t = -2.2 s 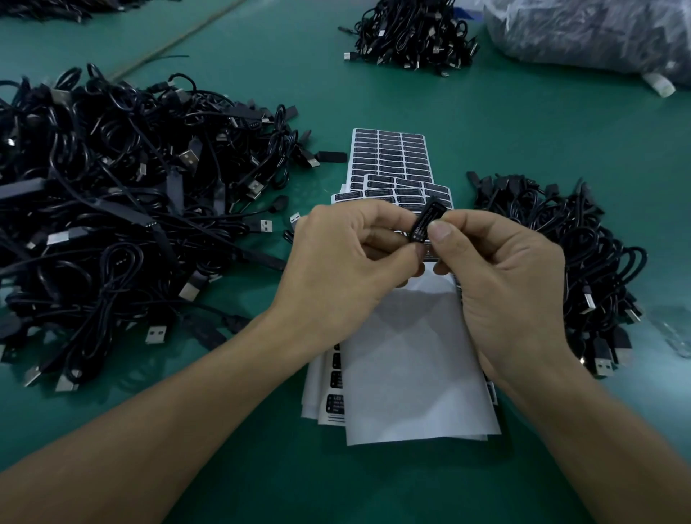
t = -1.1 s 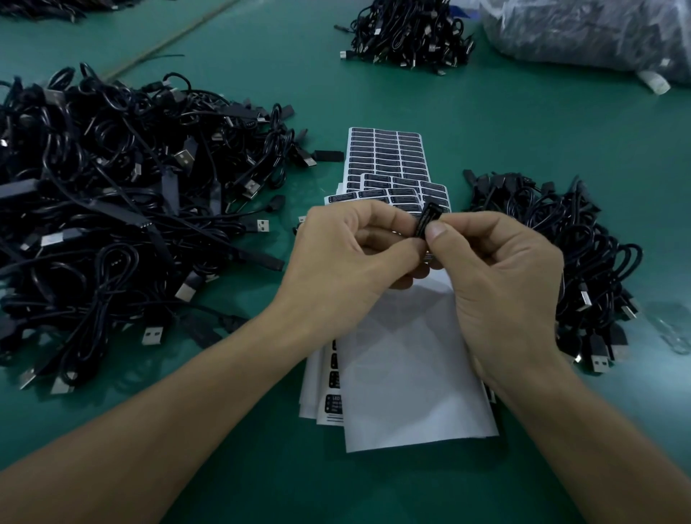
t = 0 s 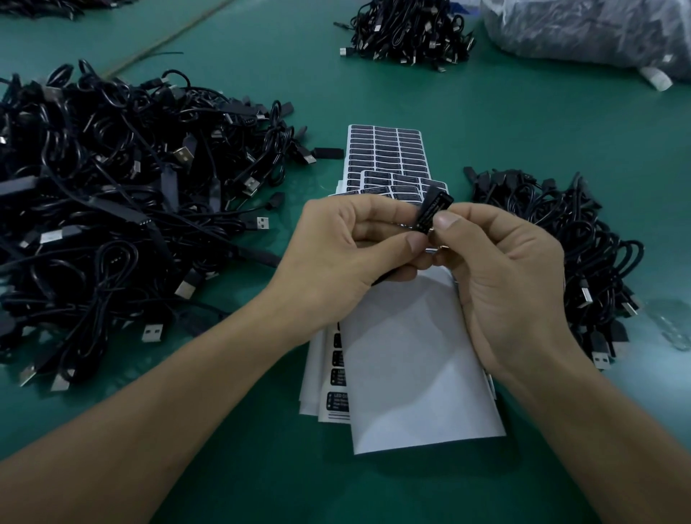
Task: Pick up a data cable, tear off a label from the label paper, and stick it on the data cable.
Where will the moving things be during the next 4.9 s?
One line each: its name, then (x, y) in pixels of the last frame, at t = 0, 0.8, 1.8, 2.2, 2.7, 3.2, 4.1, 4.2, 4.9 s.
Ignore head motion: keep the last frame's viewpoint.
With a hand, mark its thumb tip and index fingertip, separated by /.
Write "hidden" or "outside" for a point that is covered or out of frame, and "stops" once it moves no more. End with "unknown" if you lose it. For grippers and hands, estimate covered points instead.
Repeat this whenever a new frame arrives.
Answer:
black USB data cable: (418, 231) (419, 235) (420, 234) (421, 233) (420, 233) (422, 236) (424, 221) (459, 208) (529, 213)
small black label: (432, 208) (431, 214) (432, 213) (431, 215) (434, 213) (432, 224) (340, 162) (328, 155) hidden
left hand: (425, 244)/(429, 223) (426, 251)/(435, 221) (426, 237)/(427, 226) (424, 239)/(427, 230) (418, 239)/(426, 229) (439, 240)/(439, 242) (297, 116)/(323, 152) (294, 127)/(325, 169) (246, 160)/(245, 111)
right hand: (434, 221)/(428, 222) (434, 223)/(428, 224) (433, 223)/(432, 224) (429, 224)/(435, 226) (427, 221)/(465, 205) (447, 200)/(428, 217) (425, 219)/(417, 223) (460, 208)/(455, 211) (519, 181)/(518, 159)

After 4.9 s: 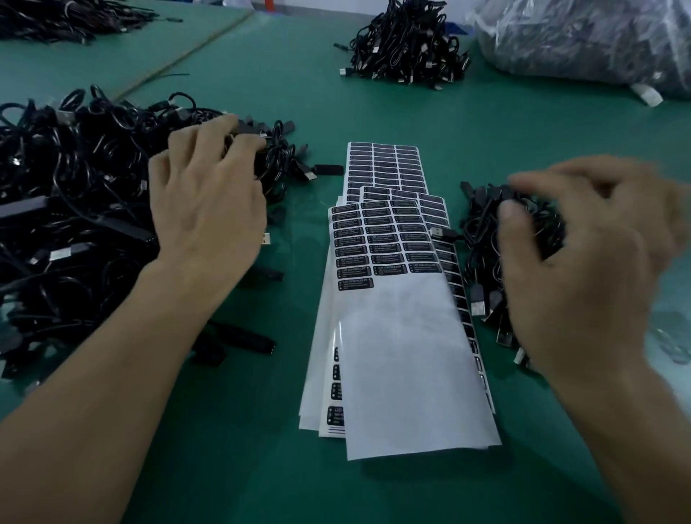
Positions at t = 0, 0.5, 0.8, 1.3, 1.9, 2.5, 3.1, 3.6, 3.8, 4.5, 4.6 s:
black USB data cable: (521, 229) (571, 232) (571, 232) (571, 232) hidden hidden hidden hidden hidden hidden hidden
black USB data cable: hidden hidden hidden hidden (352, 221) (350, 207) (364, 226) (362, 225) (355, 219) (323, 194) (306, 182)
half-used white sheet of black labels: (399, 308) (399, 308) (399, 308) (399, 308) (405, 300) (417, 285) (421, 276) (421, 277) (419, 279) (425, 279) (418, 283)
small black label: (355, 284) (355, 284) (355, 284) (355, 284) (355, 284) (355, 284) (392, 254) (397, 254) (392, 254) (376, 251) (380, 234)
left hand: (249, 178)/(249, 132) (236, 170)/(230, 161) (220, 150)/(228, 134) (417, 224)/(430, 201) (366, 222)/(364, 231) (365, 209)/(365, 213) (406, 260)/(367, 238) (401, 264)/(356, 244) (392, 258)/(344, 243) (359, 235)/(321, 229) (350, 225)/(315, 219)
right hand: (511, 199)/(510, 177) (389, 284)/(376, 279) (391, 281)/(378, 276) (405, 258)/(412, 227) (376, 295)/(408, 219) (421, 267)/(458, 202) (439, 252)/(467, 196) (415, 261)/(440, 210) (416, 262)/(440, 211) (422, 270)/(491, 182) (414, 280)/(493, 173)

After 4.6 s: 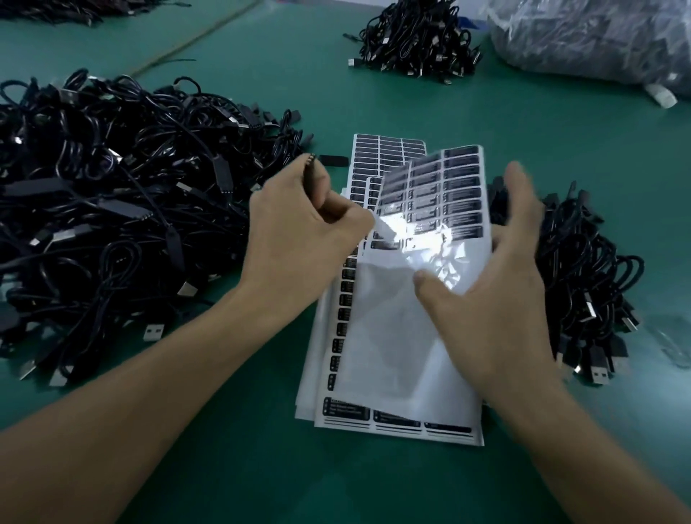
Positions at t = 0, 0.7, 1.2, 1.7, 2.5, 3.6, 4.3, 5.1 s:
black USB data cable: (309, 171) (352, 203) (362, 204) (394, 228) (412, 207) (422, 231) stops
half-used white sheet of black labels: (419, 277) (415, 298) stops
small black label: (382, 227) (407, 253) (432, 216) (466, 166) (447, 205) (438, 212) stops
left hand: (352, 216)/(317, 208) (384, 244)/(342, 232) (395, 243)/(349, 235) (393, 258)/(384, 237) (399, 219)/(405, 233) (421, 243)/(433, 237) (422, 243)/(433, 240) (424, 243)/(431, 250)
right hand: (415, 275)/(500, 168) (397, 266)/(416, 262) (403, 262)/(405, 263) (432, 214)/(468, 171) (454, 205)/(449, 213) (447, 216)/(439, 224) (445, 216)/(437, 224) (440, 216)/(435, 227)

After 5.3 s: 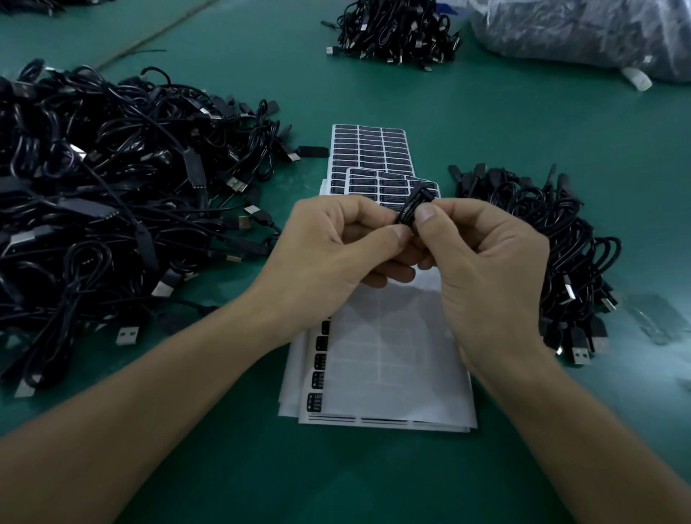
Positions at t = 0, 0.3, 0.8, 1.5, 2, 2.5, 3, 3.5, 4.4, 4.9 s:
black USB data cable: (403, 219) (403, 221) (401, 223) (398, 228) (362, 213) (382, 249) (511, 200) hidden hidden hidden
black USB data cable: hidden hidden hidden hidden hidden hidden hidden hidden (394, 176) (396, 222)
small black label: (415, 204) (414, 206) (421, 204) (406, 222) (369, 170) (302, 121) (432, 105) hidden hidden hidden
left hand: (403, 231)/(411, 237) (403, 234)/(401, 245) (397, 239)/(401, 250) (417, 236)/(387, 257) (387, 184)/(374, 180) (336, 123)/(349, 154) (262, 125)/(290, 161) (272, 195)/(269, 152) (339, 175)/(365, 171) (377, 202)/(385, 191)
right hand: (419, 204)/(414, 215) (418, 207)/(416, 218) (409, 207)/(418, 223) (421, 199)/(412, 211) (342, 261)/(353, 218) (338, 255)/(333, 243) (488, 163)/(494, 167) (466, 193)/(457, 193) (382, 243)/(400, 186) (378, 255)/(390, 195)

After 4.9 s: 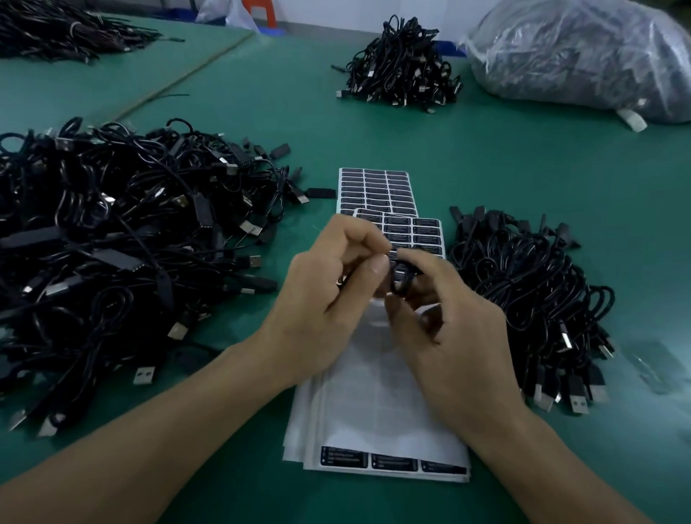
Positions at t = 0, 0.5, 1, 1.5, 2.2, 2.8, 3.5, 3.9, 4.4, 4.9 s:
black USB data cable: (397, 272) (376, 226) (338, 244) (339, 248) (361, 253) (365, 239) (358, 248) (355, 246) (345, 240) (330, 233)
half-used white sheet of black labels: (378, 326) (378, 326) (378, 326) (378, 326) (364, 323) (363, 322) (363, 333) (358, 336) stops
left hand: (380, 256)/(387, 247) (344, 210)/(373, 266) (371, 236)/(406, 264) (379, 237)/(390, 276) (370, 258)/(361, 277) (354, 236)/(350, 278) (387, 286)/(354, 276) (386, 290)/(362, 272) (386, 283)/(360, 286) (356, 264)/(314, 273)
right hand: (381, 300)/(392, 245) (379, 314)/(428, 208) (387, 290)/(395, 261) (383, 289)/(393, 269) (389, 289)/(416, 236) (383, 293)/(401, 239) (392, 291)/(397, 253) (390, 299)/(394, 248) (389, 299)/(387, 249) (400, 306)/(382, 285)

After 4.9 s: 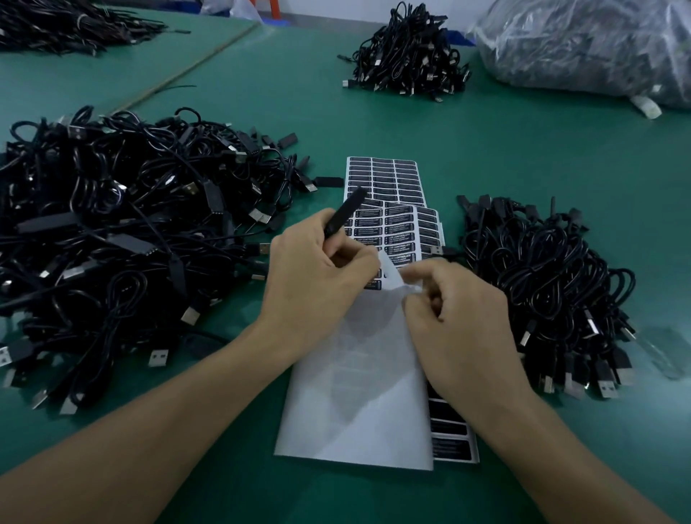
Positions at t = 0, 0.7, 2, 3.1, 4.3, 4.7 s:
black USB data cable: (339, 218) (365, 231) (417, 268) (408, 260) stops
half-used white sheet of black labels: (369, 322) (395, 334) stops
small black label: (389, 270) hidden (434, 233) (418, 245) stops
left hand: (365, 250)/(324, 258) (394, 260)/(357, 258) (426, 287)/(430, 231) (419, 273)/(418, 252) (413, 269)/(413, 266) (416, 269)/(411, 270)
right hand: (409, 292)/(391, 271) (390, 287)/(397, 283) (435, 239)/(430, 242) (422, 249)/(417, 252) (423, 250)/(423, 254) (418, 256)/(424, 260)

